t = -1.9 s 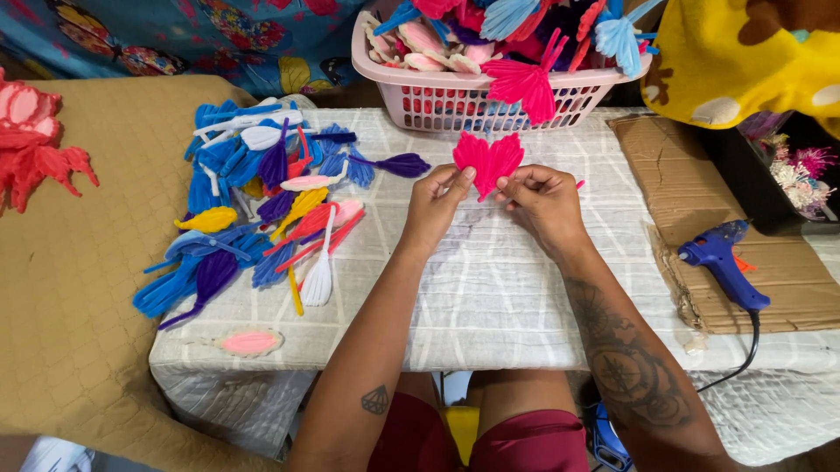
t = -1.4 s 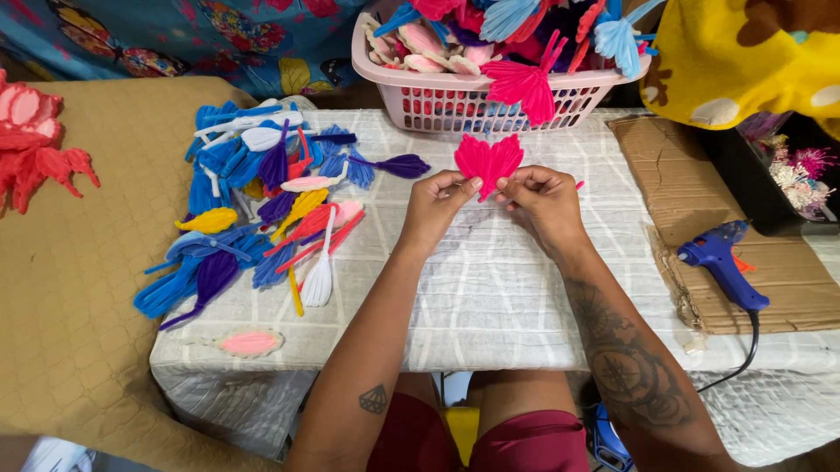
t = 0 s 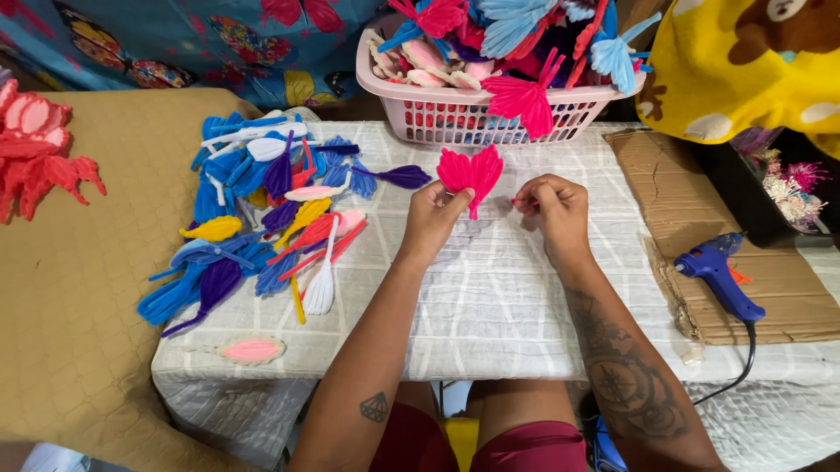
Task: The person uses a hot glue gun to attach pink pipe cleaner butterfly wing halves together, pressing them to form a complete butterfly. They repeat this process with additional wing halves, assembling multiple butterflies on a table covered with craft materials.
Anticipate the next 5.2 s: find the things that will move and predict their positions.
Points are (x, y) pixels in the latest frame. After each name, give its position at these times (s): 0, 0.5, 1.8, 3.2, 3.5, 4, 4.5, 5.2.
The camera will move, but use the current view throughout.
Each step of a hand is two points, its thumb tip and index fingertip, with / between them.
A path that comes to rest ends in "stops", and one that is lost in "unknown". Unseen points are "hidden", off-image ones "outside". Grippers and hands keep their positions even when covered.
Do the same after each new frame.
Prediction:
blue hot glue gun: (715, 269) (715, 269) (715, 269) (715, 269) (715, 269) (715, 270) (720, 266) (582, 212)
right hand: (533, 184)/(519, 193) (528, 194)/(515, 197) (510, 181)/(508, 175) (491, 196)/(495, 198) (486, 200)/(491, 202) (701, 260)/(742, 230) (709, 286)/(739, 268) (564, 218)/(550, 221)

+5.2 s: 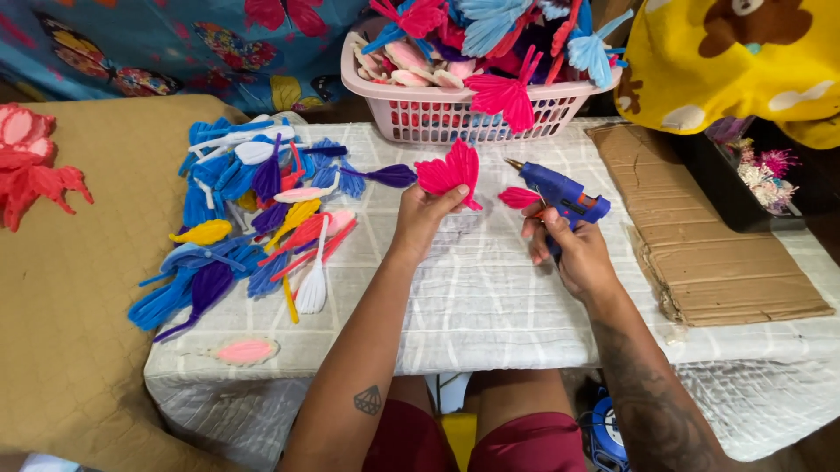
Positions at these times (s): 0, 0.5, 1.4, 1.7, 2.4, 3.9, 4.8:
blue hot glue gun: (562, 201) (545, 208) (543, 208) (543, 209) (540, 210) (536, 212) (675, 236)
left hand: (472, 189)/(461, 181) (473, 185)/(463, 178) (478, 185)/(468, 179) (477, 185)/(468, 178) (474, 183)/(464, 176) (467, 179)/(457, 175) (457, 180)/(455, 174)
right hand: (546, 208)/(533, 213) (533, 213)/(517, 230) (529, 215)/(522, 237) (528, 215)/(522, 238) (525, 216)/(524, 242) (517, 218)/(520, 244) (658, 257)/(702, 237)

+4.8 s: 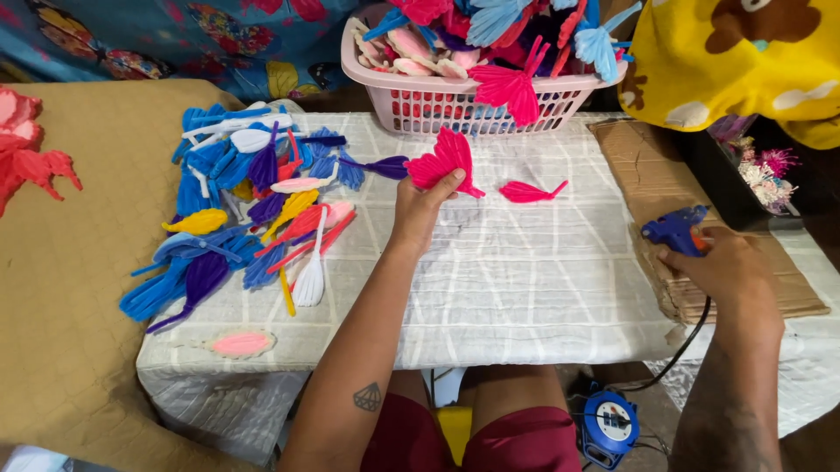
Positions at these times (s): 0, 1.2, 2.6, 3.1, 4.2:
pink two-lobed pipe cleaner wing piece: (442, 161) (452, 173) (461, 173) stops
single pink pipe cleaner wing: (525, 193) (530, 167) (512, 170) stops
left hand: (461, 173)/(459, 166) (470, 179)/(473, 173) (483, 185)/(473, 178) stops
right hand: (658, 254)/(703, 234) (531, 171)/(530, 177) (503, 187)/(508, 183) stops

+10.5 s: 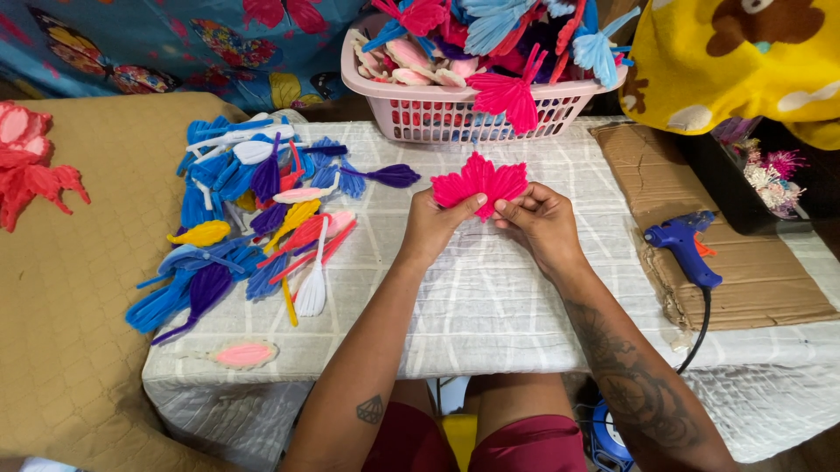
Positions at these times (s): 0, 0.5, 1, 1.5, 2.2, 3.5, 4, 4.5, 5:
right hand: (496, 201)/(508, 203) (497, 202)/(508, 202) (498, 203)/(507, 203) (494, 204)/(504, 201) (493, 202)/(502, 201) (483, 215)/(489, 200) (476, 221)/(484, 209) (483, 220)/(488, 203) (483, 226)/(483, 201)

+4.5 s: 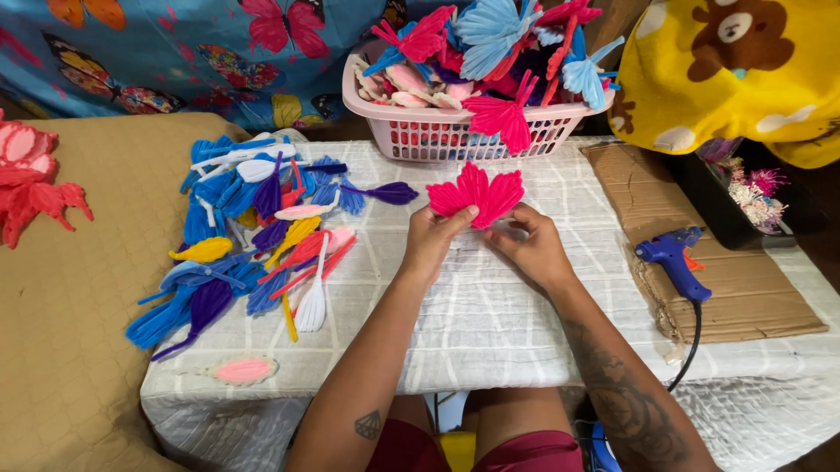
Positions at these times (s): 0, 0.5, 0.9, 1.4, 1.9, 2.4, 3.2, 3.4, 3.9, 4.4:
left hand: (485, 208)/(474, 202) (484, 210)/(474, 200) (485, 215)/(474, 201) (481, 212)/(471, 200) (486, 216)/(474, 200) (486, 219)/(475, 200) (484, 216)/(475, 209) (484, 217)/(475, 215) stops
right hand: (479, 237)/(485, 220) (480, 243)/(480, 218) (490, 211)/(496, 215) (490, 212)/(495, 213) (499, 211)/(502, 217) (494, 213)/(499, 221) (488, 215)/(494, 221) stops

